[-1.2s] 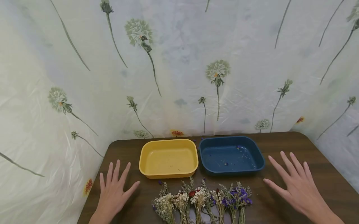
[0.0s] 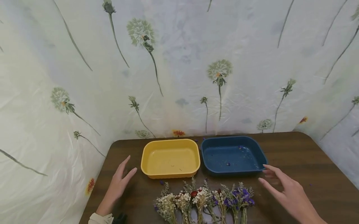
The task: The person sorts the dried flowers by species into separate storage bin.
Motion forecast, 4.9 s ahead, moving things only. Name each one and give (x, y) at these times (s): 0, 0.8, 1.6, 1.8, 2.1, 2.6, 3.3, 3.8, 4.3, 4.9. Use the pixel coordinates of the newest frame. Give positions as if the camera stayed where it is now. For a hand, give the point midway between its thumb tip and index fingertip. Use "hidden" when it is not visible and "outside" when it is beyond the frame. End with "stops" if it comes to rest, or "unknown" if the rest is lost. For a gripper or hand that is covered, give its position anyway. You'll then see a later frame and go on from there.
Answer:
white dried flower bunch with red bloom: (200, 203) (200, 203) (200, 203) (200, 203) (200, 203) (201, 202) (201, 201) (201, 197) (197, 189) (185, 173)
left hand: (142, 159) (150, 155) (154, 157) stops
right hand: (264, 169) (228, 198) (212, 210) (209, 211) (207, 213) (208, 212) (210, 210) (210, 205) (206, 197) (195, 180)

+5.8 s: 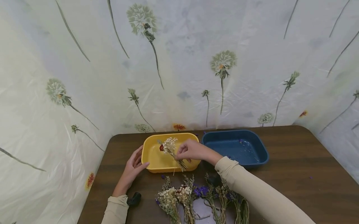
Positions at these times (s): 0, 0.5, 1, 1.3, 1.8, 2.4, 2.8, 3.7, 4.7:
white dried flower bunch with red bloom: (173, 152) (167, 149) (164, 150) (163, 152) (164, 153) stops
right hand: (183, 158) (179, 154) (177, 153) (176, 156) (176, 157) (178, 154) (178, 148) (186, 155) (195, 187)

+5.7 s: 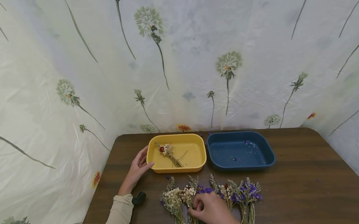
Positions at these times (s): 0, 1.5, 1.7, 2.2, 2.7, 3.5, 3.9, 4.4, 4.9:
white dried flower bunch with red bloom: (189, 202) (190, 202) (190, 202) (192, 201) (195, 198) (193, 199) (193, 198) (191, 195) (193, 192)
right hand: (198, 209) (201, 209) (201, 208) (205, 204) (207, 199) (205, 201) (205, 201) (205, 195) (205, 193)

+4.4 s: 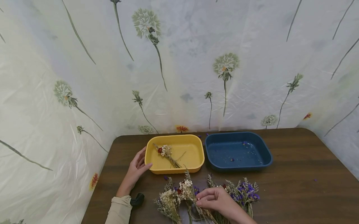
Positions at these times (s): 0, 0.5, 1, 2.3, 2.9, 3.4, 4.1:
white dried flower bunch with red bloom: (190, 196) (191, 193) (190, 193) (186, 162) (181, 154) (176, 151) (173, 151)
right hand: (203, 195) (203, 194) (203, 192) (197, 163) (191, 154) (187, 151) (182, 149)

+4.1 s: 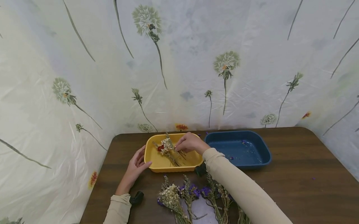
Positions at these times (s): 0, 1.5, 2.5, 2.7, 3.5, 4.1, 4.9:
right hand: (182, 148) (184, 154) (183, 151) (184, 151) (185, 168) (185, 204) (187, 210)

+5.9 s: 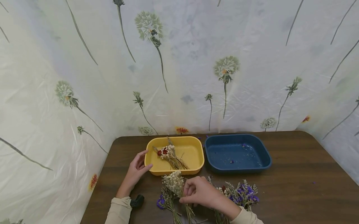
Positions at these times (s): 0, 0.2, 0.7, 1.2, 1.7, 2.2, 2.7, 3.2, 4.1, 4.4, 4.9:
cream dried flower bunch: (178, 189) (179, 182) (181, 172) (182, 167) (182, 156) (179, 152) stops
right hand: (189, 195) (190, 189) (193, 179) (195, 174) (194, 163) (191, 157) (190, 153) (192, 155) stops

